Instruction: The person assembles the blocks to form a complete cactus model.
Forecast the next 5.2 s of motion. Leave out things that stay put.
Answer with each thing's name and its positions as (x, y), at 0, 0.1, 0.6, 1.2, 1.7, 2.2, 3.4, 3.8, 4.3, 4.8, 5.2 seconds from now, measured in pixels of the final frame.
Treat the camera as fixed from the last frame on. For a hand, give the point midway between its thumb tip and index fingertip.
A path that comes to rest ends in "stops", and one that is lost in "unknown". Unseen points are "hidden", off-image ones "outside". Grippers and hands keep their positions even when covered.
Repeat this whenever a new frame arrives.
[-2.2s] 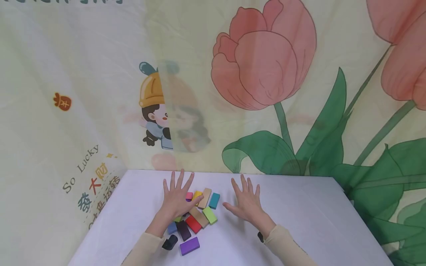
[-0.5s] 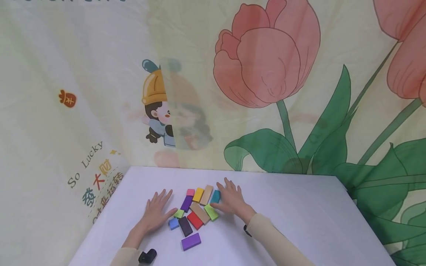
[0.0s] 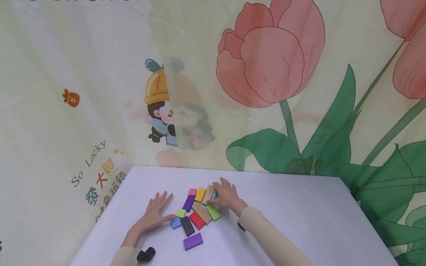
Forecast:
long plain wooden block: (208, 194) (208, 194) (208, 194) (207, 195) (207, 196) (213, 192) (250, 219) (249, 229) (251, 236) (250, 248) (250, 248)
left hand: (172, 205) (172, 208) (171, 213) stops
right hand: (209, 193) (209, 194) (207, 197) (205, 197) (203, 197) (209, 191) (246, 220) (246, 229) (246, 238) (228, 222) (203, 217)

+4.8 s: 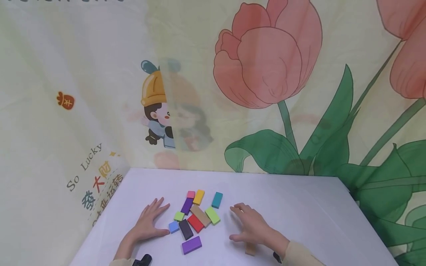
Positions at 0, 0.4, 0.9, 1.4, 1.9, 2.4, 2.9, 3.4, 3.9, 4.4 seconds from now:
red block: (195, 223) (195, 223) (195, 223) (194, 224) (192, 222) (192, 224) (194, 213) (207, 203) (203, 204) (203, 204)
right hand: (227, 224) (202, 220) (192, 223) (192, 222) (190, 225) (189, 226) (192, 214) (205, 205) (197, 219) (197, 222)

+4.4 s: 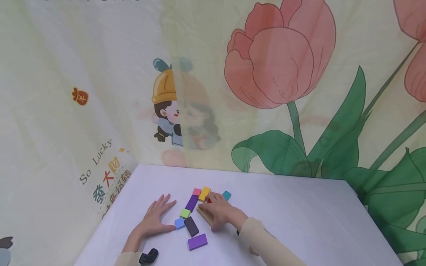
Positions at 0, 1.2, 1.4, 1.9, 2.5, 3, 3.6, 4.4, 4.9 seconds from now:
long plain wooden block: (206, 216) (235, 200) (250, 199) (258, 204) (258, 206) (255, 207) (254, 210) (250, 218) (249, 217)
right hand: (203, 219) (232, 200) (248, 200) (256, 205) (256, 211) (254, 212) (251, 214) (248, 223) (245, 219)

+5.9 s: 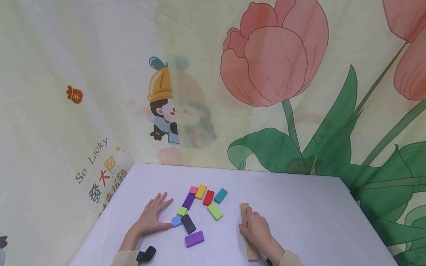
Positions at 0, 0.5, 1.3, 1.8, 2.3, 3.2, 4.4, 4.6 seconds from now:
teal block: (220, 195) (220, 195) (220, 195) (220, 195) (220, 195) (229, 192) (244, 196) (244, 197)
right hand: (243, 219) (245, 219) (246, 220) (245, 217) (227, 199) (227, 193) (243, 194) (243, 195)

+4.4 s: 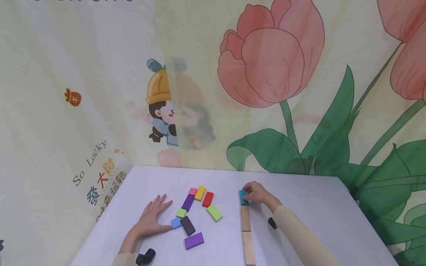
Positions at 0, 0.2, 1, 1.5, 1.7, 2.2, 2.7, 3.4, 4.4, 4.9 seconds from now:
small pink square block: (192, 191) (192, 191) (192, 191) (192, 191) (192, 191) (192, 192) (194, 193) (199, 184) (241, 178) (242, 186)
right hand: (242, 195) (242, 196) (233, 192) (203, 191) (195, 192) (192, 194) (195, 197) (198, 185) (240, 177) (242, 185)

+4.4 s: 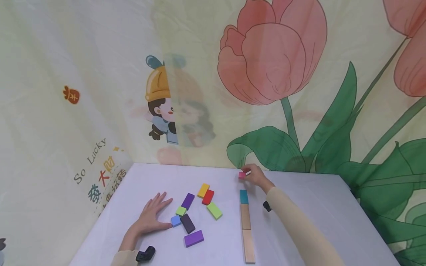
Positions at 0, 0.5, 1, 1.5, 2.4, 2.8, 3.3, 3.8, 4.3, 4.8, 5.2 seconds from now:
small pink square block: (242, 176) (243, 183) stops
small light green square block: (181, 211) (181, 211) (181, 211) (181, 211) (181, 211) (181, 211) (181, 211) (181, 211) (181, 212) (183, 198) (221, 174)
right hand: (240, 174) (243, 182) (243, 183) (243, 184) (242, 181) (222, 186) (184, 209) (178, 214) (179, 217) (182, 200) (217, 176)

